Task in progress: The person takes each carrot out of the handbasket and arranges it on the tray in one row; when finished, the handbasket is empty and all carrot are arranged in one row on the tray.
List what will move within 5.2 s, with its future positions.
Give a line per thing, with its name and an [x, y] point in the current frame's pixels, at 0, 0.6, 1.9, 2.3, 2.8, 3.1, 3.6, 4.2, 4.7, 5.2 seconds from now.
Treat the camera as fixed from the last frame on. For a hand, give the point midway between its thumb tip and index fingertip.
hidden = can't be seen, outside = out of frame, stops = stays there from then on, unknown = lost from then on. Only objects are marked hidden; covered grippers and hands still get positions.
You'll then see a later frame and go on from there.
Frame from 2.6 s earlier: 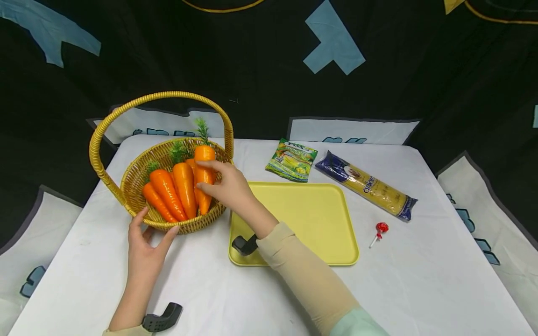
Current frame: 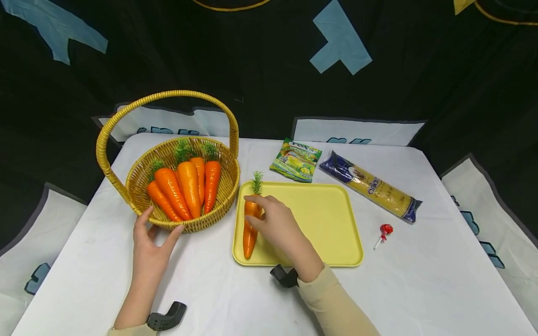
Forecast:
orange carrot with green leaves: [251, 227] [245, 218] stops
orange carrot with green leaves: [189, 187] [189, 187] [181, 188] [181, 189] [181, 186] [181, 185] [205, 177] [263, 200] [274, 224] [265, 224]
right hand: [240, 207] [203, 182] [169, 195] [169, 199] [169, 195] [168, 189] [192, 183] [252, 202] [263, 223] [254, 225]

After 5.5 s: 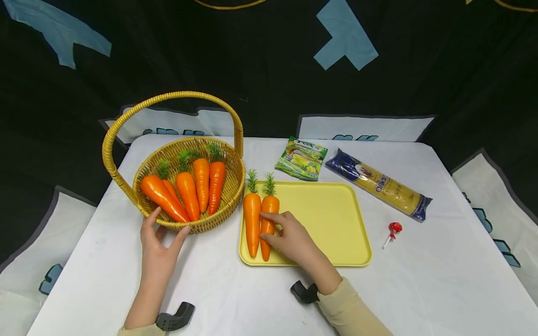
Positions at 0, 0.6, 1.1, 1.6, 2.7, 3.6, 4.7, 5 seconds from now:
orange carrot with short stem: [162, 197] [162, 197] [162, 197] [162, 197] [161, 196] [162, 195] [216, 179] [248, 190]
right hand: [256, 224] [258, 226] [263, 216] [232, 197] [164, 203] [160, 210] [206, 197] [237, 206]

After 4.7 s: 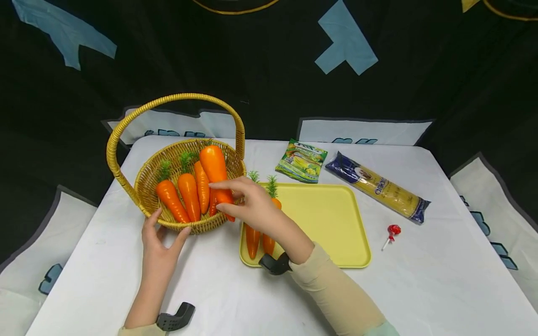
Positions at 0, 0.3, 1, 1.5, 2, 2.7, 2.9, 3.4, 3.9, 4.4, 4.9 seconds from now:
orange carrot with short stem: [219, 179] [250, 191] [294, 221] [289, 227] [288, 228] [288, 228] [291, 230] [294, 223] stops
dark orange carrot with green leaves: [214, 201] [214, 201] [214, 201] [214, 201] [214, 201] [214, 201] [214, 201] [214, 201] [214, 201] [214, 201] [217, 187]
right hand: [208, 197] [238, 206] [281, 230] [274, 237] [273, 239] [275, 238] [280, 230] [277, 195] [229, 182] [204, 181] [201, 182]

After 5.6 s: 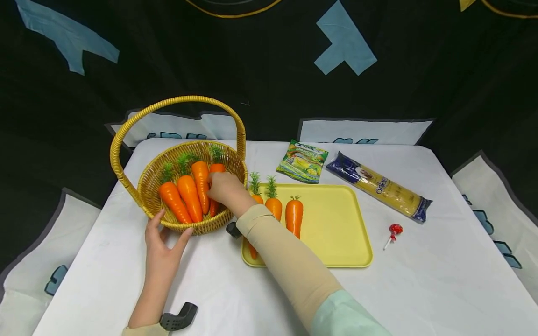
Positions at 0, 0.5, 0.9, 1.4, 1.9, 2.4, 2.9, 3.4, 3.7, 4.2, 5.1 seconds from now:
dark orange carrot with green leaves: [215, 187] [215, 186] [213, 184] [212, 178] [216, 179] [252, 196] [304, 217] [314, 232] [311, 232] [305, 230] [306, 230]
right hand: [205, 190] [202, 186] [201, 182] [199, 176] [205, 177] [240, 196] [292, 216] [302, 231] [299, 230] [291, 228] [295, 225]

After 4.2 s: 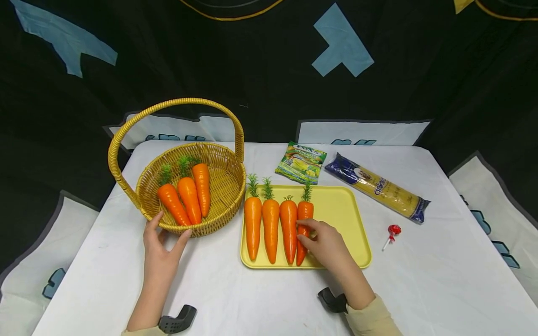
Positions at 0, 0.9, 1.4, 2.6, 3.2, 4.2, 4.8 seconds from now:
dark orange carrot with green leaves: [303, 231] [304, 231] [318, 227] stops
orange carrot with green leaves: [203, 188] [203, 188] [203, 188] [203, 186] [199, 187] [197, 183] [214, 177]
right hand: [290, 229] [294, 226] [260, 192] [191, 187] [187, 194] [189, 190] [205, 185]

